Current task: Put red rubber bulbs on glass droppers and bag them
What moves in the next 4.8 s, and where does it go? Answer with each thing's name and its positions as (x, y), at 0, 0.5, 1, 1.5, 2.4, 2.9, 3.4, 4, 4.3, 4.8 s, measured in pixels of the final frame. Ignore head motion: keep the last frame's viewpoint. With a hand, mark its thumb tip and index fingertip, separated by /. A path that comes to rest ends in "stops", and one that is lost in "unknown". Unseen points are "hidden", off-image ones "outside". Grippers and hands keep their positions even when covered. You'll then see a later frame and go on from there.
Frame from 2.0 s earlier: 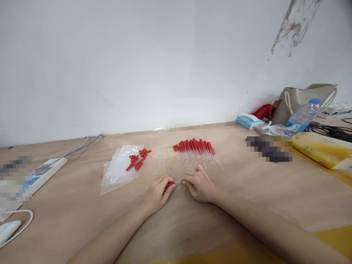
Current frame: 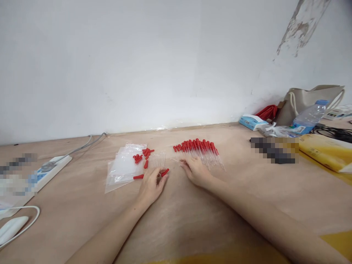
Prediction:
red rubber bulb: (164, 173) (168, 174) (171, 181) (170, 183) hidden hidden hidden hidden hidden hidden
clear glass dropper tube: (179, 161) (179, 174) (179, 179) (179, 180) hidden hidden hidden hidden hidden hidden
red rubber bulb: (139, 177) (102, 201) (102, 201) (102, 201) (100, 201) (102, 201) (159, 170) (170, 176) (171, 175) (171, 178)
left hand: (166, 175)/(165, 171) (171, 177)/(173, 175) (172, 182)/(176, 182) (175, 183)/(177, 184) (108, 197)/(111, 190) (105, 200)/(110, 193) (162, 171)/(162, 165) (174, 178)/(174, 176) (174, 177)/(175, 177) (174, 180)/(176, 181)
right hand: (182, 164)/(180, 163) (185, 176)/(181, 176) (187, 179)/(181, 180) (184, 180)/(181, 182) (184, 152)/(187, 155) (164, 159)/(169, 161) (168, 156)/(170, 159) (190, 173)/(185, 172) (188, 175)/(183, 174) (187, 177)/(181, 177)

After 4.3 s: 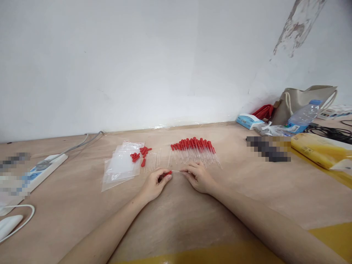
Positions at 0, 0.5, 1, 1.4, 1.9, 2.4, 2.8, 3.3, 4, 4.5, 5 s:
red rubber bulb: (144, 162) (144, 162) (144, 162) (144, 162) (144, 162) (158, 170) (170, 177) (169, 174) (170, 182) (172, 179) hidden
clear glass dropper tube: hidden hidden hidden hidden hidden hidden (186, 167) (180, 174) (181, 180) (179, 179) hidden
left hand: (171, 176)/(172, 175) (171, 178)/(173, 179) (171, 180)/(173, 179) (156, 169)/(154, 163) (141, 161)/(136, 162) (144, 163)/(142, 163) (170, 178)/(173, 176) (170, 176)/(171, 176) (175, 183)/(177, 183) (174, 182)/(177, 180) (133, 159)/(128, 158)
right hand: (185, 173)/(180, 172) (184, 175)/(178, 175) (181, 177)/(176, 178) (179, 154)/(182, 159) (171, 154)/(175, 157) (170, 157)/(172, 157) (191, 171)/(186, 168) (187, 178)/(182, 175) (187, 179)/(181, 180) (185, 181)/(181, 185) (183, 148)/(185, 153)

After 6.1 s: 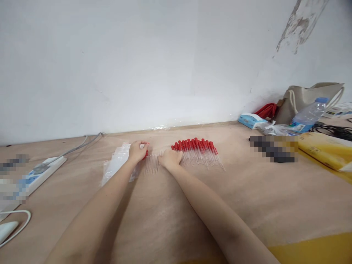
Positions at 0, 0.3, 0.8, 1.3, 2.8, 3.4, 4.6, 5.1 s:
red rubber bulb: hidden (135, 139) (130, 167) (151, 163) (169, 174) (168, 177) hidden hidden
clear glass dropper tube: hidden hidden hidden (175, 155) (178, 172) (178, 175) hidden hidden
left hand: (148, 144)/(148, 145) (140, 139)/(140, 139) (136, 164)/(135, 164) (154, 162)/(154, 163) (171, 175)/(174, 176) (173, 179)/(174, 179) (137, 160)/(141, 157) (140, 159)/(141, 154)
right hand: (160, 156)/(164, 158) (160, 158)/(162, 158) (156, 158)/(160, 159) (175, 158)/(178, 160) (188, 171)/(182, 172) (184, 174)/(182, 177) (178, 157)/(180, 160) (171, 162)/(175, 166)

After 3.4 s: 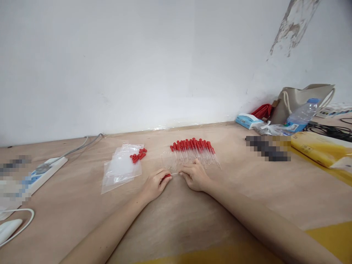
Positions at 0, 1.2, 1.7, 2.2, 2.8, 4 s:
red rubber bulb: hidden hidden hidden hidden (134, 156) (168, 175)
clear glass dropper tube: hidden hidden hidden (175, 156) (184, 161) (178, 173)
left hand: (171, 177)/(172, 178) (137, 159)/(140, 157) (139, 158)/(141, 154) (138, 158)/(140, 153) (133, 158)/(139, 151) (170, 175)/(172, 176)
right hand: (182, 173)/(180, 176) (177, 157)/(179, 160) (170, 162)/(173, 165) (176, 161)/(178, 165) (187, 167)/(188, 170) (186, 173)/(183, 175)

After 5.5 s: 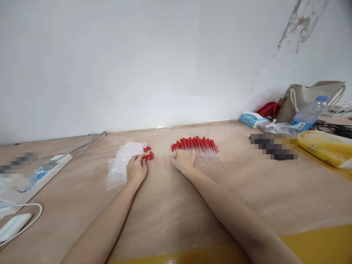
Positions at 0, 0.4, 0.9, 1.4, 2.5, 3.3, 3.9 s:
red rubber bulb: hidden hidden (143, 153) (173, 165) (175, 174) (176, 177) (176, 155)
clear glass dropper tube: hidden hidden hidden (190, 164) (184, 172) (185, 176) (183, 163)
left hand: (143, 159)/(145, 155) (149, 155)/(152, 149) (149, 154)/(148, 153) (174, 166)/(175, 164) (179, 175)/(181, 176) (181, 179)/(182, 178) (155, 157)/(157, 153)
right hand: (174, 155)/(177, 158) (177, 160)/(180, 162) (179, 156)/(180, 157) (195, 168)/(189, 165) (196, 171)/(185, 171) (191, 175)/(187, 179) (186, 164)/(188, 169)

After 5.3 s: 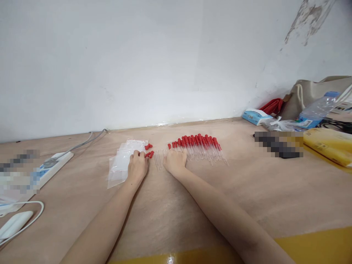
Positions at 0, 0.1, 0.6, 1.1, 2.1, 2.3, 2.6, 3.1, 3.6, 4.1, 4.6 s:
red rubber bulb: hidden hidden (162, 159) (175, 167) (178, 175) (176, 170) (181, 149) hidden hidden hidden hidden
clear glass dropper tube: hidden hidden (176, 151) (186, 167) (186, 174) (185, 171) (186, 156) hidden hidden hidden hidden
red rubber bulb: hidden hidden (142, 158) (142, 158) (142, 158) (142, 158) hidden hidden hidden (147, 152) (174, 169)
clear glass dropper tube: hidden hidden hidden hidden hidden hidden hidden hidden hidden (180, 157) (187, 167)
left hand: (147, 157)/(145, 157) (146, 155)/(145, 156) (162, 160)/(165, 157) (177, 169)/(177, 168) (183, 176)/(182, 176) (181, 173)/(181, 171) (153, 155)/(153, 153) (146, 157)/(146, 153) (143, 157)/(145, 151) (151, 153)/(152, 150) (179, 172)/(169, 171)
right hand: (167, 157)/(170, 156) (167, 157)/(171, 157) (175, 153)/(177, 155) (190, 170)/(189, 170) (188, 173)/(189, 176) (188, 172)/(188, 175) (187, 158)/(188, 164) (177, 147)/(181, 151) (167, 157)/(169, 160) (182, 158)/(181, 158) (195, 169)/(188, 167)

